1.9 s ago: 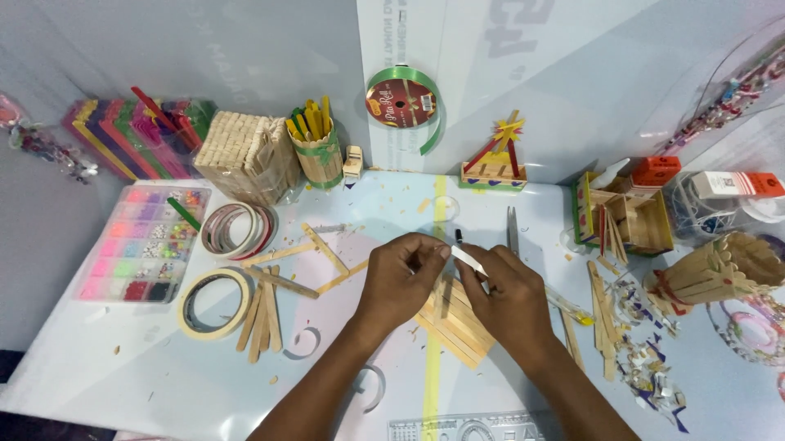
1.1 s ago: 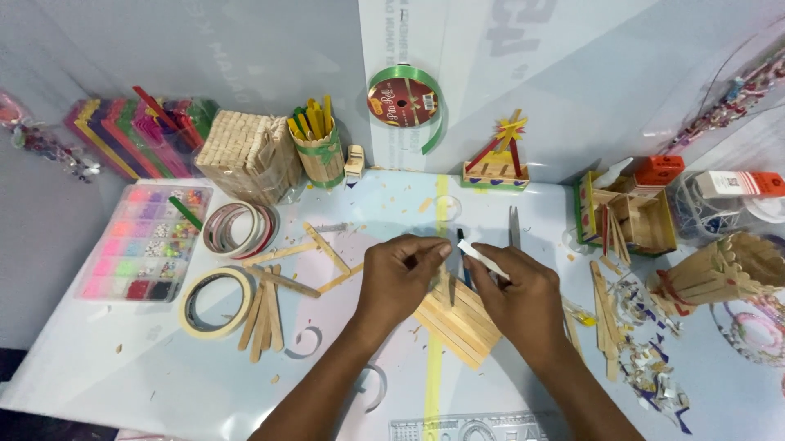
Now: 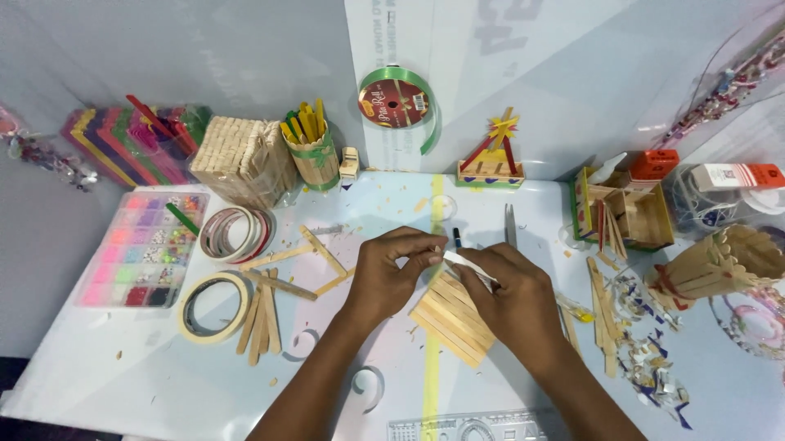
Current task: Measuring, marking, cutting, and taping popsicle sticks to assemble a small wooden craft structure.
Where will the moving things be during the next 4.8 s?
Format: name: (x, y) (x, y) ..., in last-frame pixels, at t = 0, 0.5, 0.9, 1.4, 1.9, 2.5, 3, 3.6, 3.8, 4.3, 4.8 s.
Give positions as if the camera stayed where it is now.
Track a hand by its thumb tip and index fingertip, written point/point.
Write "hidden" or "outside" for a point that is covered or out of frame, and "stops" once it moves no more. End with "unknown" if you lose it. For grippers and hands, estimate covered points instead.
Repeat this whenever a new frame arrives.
thin white tape roll: (471, 266) (470, 270) (469, 270) (470, 270) (475, 270) (475, 271) (475, 272) (472, 270) (469, 268) (486, 263) (498, 265)
wooden popsicle stick: (435, 274) hidden hidden hidden hidden hidden hidden hidden hidden (448, 246) (452, 246)
left hand: (438, 250)/(447, 234) (445, 260)/(454, 243) (446, 262)/(456, 245) (445, 260)/(458, 244) (447, 259)/(463, 246) (449, 263)/(465, 244) (453, 268)/(457, 250) (451, 261)/(449, 260) (443, 253)/(442, 254) (422, 237)/(421, 238) (414, 235)/(412, 235)
right hand: (463, 268)/(456, 253) (460, 270)/(453, 253) (460, 271)/(453, 255) (459, 270)/(453, 254) (458, 268)/(453, 255) (458, 272)/(453, 260) (463, 272)/(460, 260) (460, 269)/(459, 255) (459, 268)/(458, 250) (476, 262)/(468, 242) (484, 259)/(475, 246)

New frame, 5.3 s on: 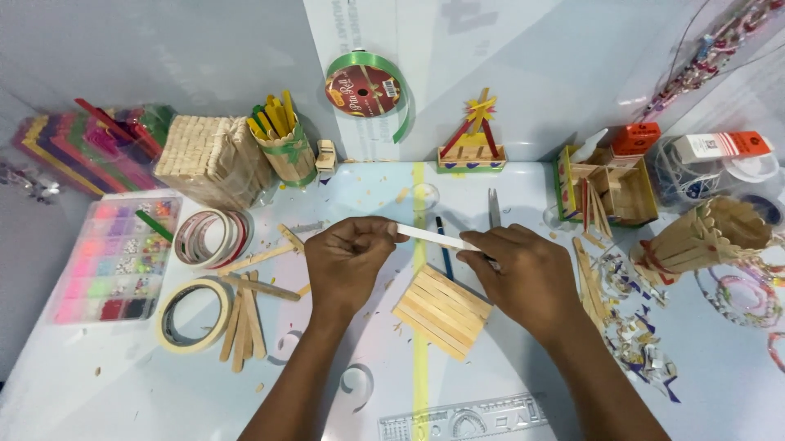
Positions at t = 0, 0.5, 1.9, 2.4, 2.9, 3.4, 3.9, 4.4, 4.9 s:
thin white tape roll: (486, 257) (485, 259) (485, 260) (485, 261) (486, 261) (485, 257) (461, 265) (465, 267) (472, 266)
wooden popsicle stick: (435, 238) (436, 239) (423, 234) (423, 235) (423, 234) (421, 225) (402, 230) stops
left hand: (393, 228)/(389, 228) (396, 227)/(391, 228) (373, 218)/(376, 219) (373, 218)/(375, 218) (372, 217)/(377, 218) (351, 201)/(377, 213) (429, 241)/(426, 251) (367, 215)/(376, 221) (339, 213)/(358, 209)
right hand: (468, 251)/(462, 235) (467, 253)/(460, 238) (462, 251)/(454, 235) (461, 251)/(455, 235) (461, 251)/(455, 235) (463, 245)/(456, 232) (441, 252)/(439, 242) (444, 256)/(440, 244) (448, 254)/(442, 241)

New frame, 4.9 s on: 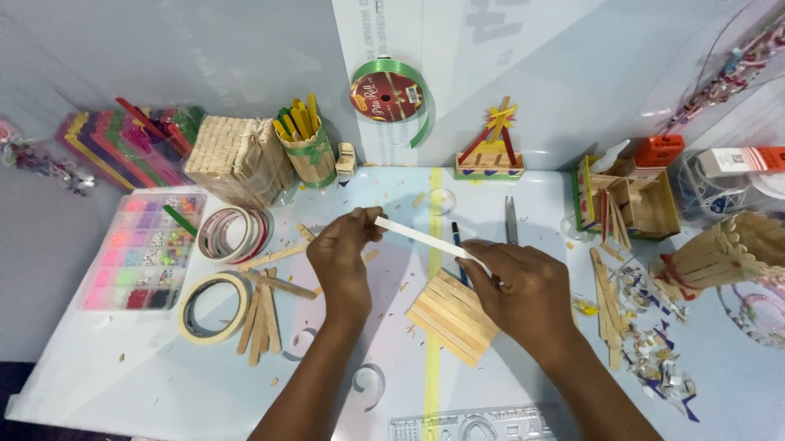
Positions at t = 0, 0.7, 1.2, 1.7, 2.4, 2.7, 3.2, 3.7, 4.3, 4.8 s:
thin white tape roll: (488, 271) (466, 263) (475, 244) (476, 228) (485, 222) (465, 222) (443, 210) (428, 200) (434, 205) (436, 208)
wooden popsicle stick: (422, 236) (424, 254) (425, 266) (428, 274) hidden hidden hidden hidden hidden hidden
black-handled scissors: (512, 224) (512, 224) (512, 224) (512, 224) (512, 224) (512, 224) (512, 224) (506, 233) (503, 248) (513, 260)
clear and yellow craft knife: (581, 305) (581, 305) (581, 305) (581, 305) (581, 305) (581, 305) (492, 254) (512, 254) (537, 255) (537, 255)
left hand: (359, 214)/(378, 210) (442, 274)/(449, 273) (441, 269)/(448, 264) (445, 267)/(453, 260) (462, 263)/(469, 265) (453, 257)/(459, 257) (434, 241)/(439, 243) (420, 233)/(424, 233) (424, 240)/(428, 239) (427, 242)/(430, 243)
right hand: (465, 258)/(459, 244) (452, 270)/(447, 251) (467, 264)/(451, 256) (475, 253)/(467, 251) (477, 253)/(481, 253) (457, 260)/(454, 259) (522, 254)/(509, 240) (519, 261)/(528, 260) (512, 280)/(532, 252) (538, 283)/(531, 256)

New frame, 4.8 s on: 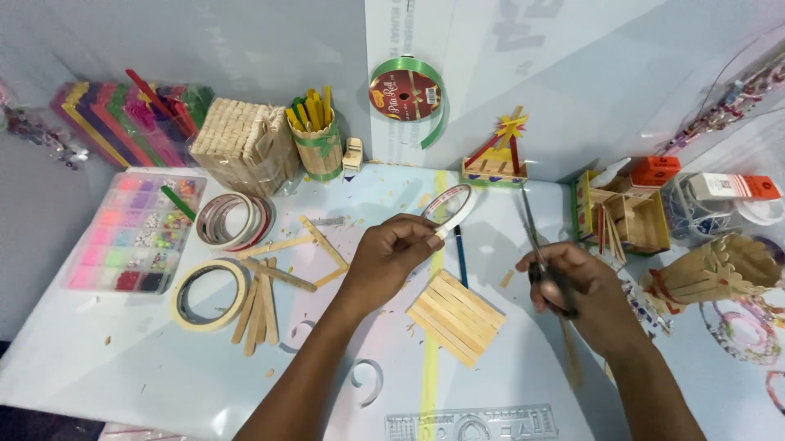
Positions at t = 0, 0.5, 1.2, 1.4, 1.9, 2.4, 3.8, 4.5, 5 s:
thin white tape roll: (449, 208) (452, 209) (465, 217) (465, 217) (463, 216) (462, 215) (379, 197) (380, 211) (380, 211)
wooden popsicle stick: hidden hidden hidden hidden hidden hidden hidden (425, 227) (439, 265)
black-handled scissors: (540, 260) (512, 305) (489, 286) (488, 285) (486, 284) (485, 284) (522, 262) (502, 268) (506, 268)
left hand: (438, 241)/(439, 242) (440, 242)/(444, 245) (450, 249)/(454, 252) (449, 249)/(454, 252) (448, 249)/(454, 250) (448, 250)/(452, 252) (382, 229)/(382, 227) (424, 231)/(421, 224) (444, 238)/(443, 234)
right hand: (541, 288)/(533, 262) (529, 335)/(500, 319) (500, 321)/(484, 293) (499, 320)/(484, 291) (498, 318)/(483, 290) (495, 316)/(481, 288) (525, 294)/(514, 267) (507, 287)/(513, 275) (495, 274)/(494, 272)

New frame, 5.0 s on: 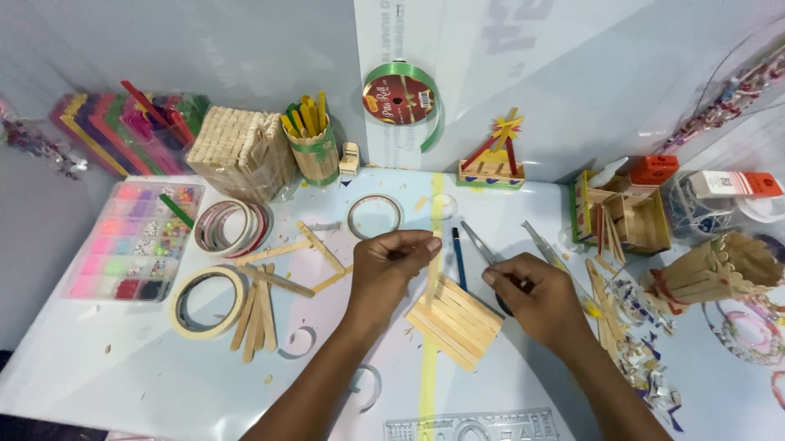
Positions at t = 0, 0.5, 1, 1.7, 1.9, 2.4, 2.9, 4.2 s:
wooden popsicle stick: (433, 269) (444, 267) (437, 275) (420, 273) (415, 270) (422, 269) (430, 273) (427, 266)
left hand: (437, 242)/(436, 238) (451, 255)/(448, 255) (437, 243)/(438, 246) (415, 236)/(415, 233) (409, 229)/(407, 229) (416, 232)/(415, 233) (423, 241)/(423, 238) (411, 230)/(411, 230)
right hand: (492, 277)/(490, 275) (447, 277)/(441, 284) (437, 284)/(435, 295) (429, 298)/(432, 312) (428, 302)/(428, 315) (431, 302)/(434, 309) (434, 293)/(436, 301) (441, 293)/(445, 307)

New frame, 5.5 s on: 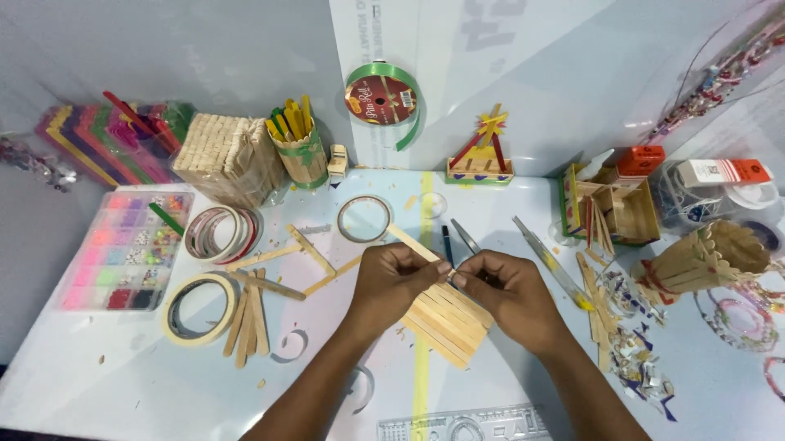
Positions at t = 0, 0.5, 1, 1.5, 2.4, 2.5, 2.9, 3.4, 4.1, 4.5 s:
wooden popsicle stick: (418, 249) (402, 232) (375, 225) (367, 227) (368, 231) stops
black-handled scissors: (469, 240) (469, 240) (484, 266) (480, 264) (405, 260) (400, 263) (392, 262) stops
left hand: (445, 269)/(441, 275) (432, 245)/(433, 261) (413, 231)/(405, 250) (400, 233)/(398, 237) (402, 227)/(402, 235) (403, 227)/(405, 232) (405, 229)/(406, 236) stops
right hand: (457, 278)/(453, 283) (487, 252)/(478, 257) (519, 286)/(508, 261) (500, 290)/(497, 267) (437, 300)/(425, 274) (432, 301)/(421, 276) (428, 302)/(414, 278) (424, 301)/(413, 275) (421, 297)/(412, 275) (418, 297)/(411, 275)

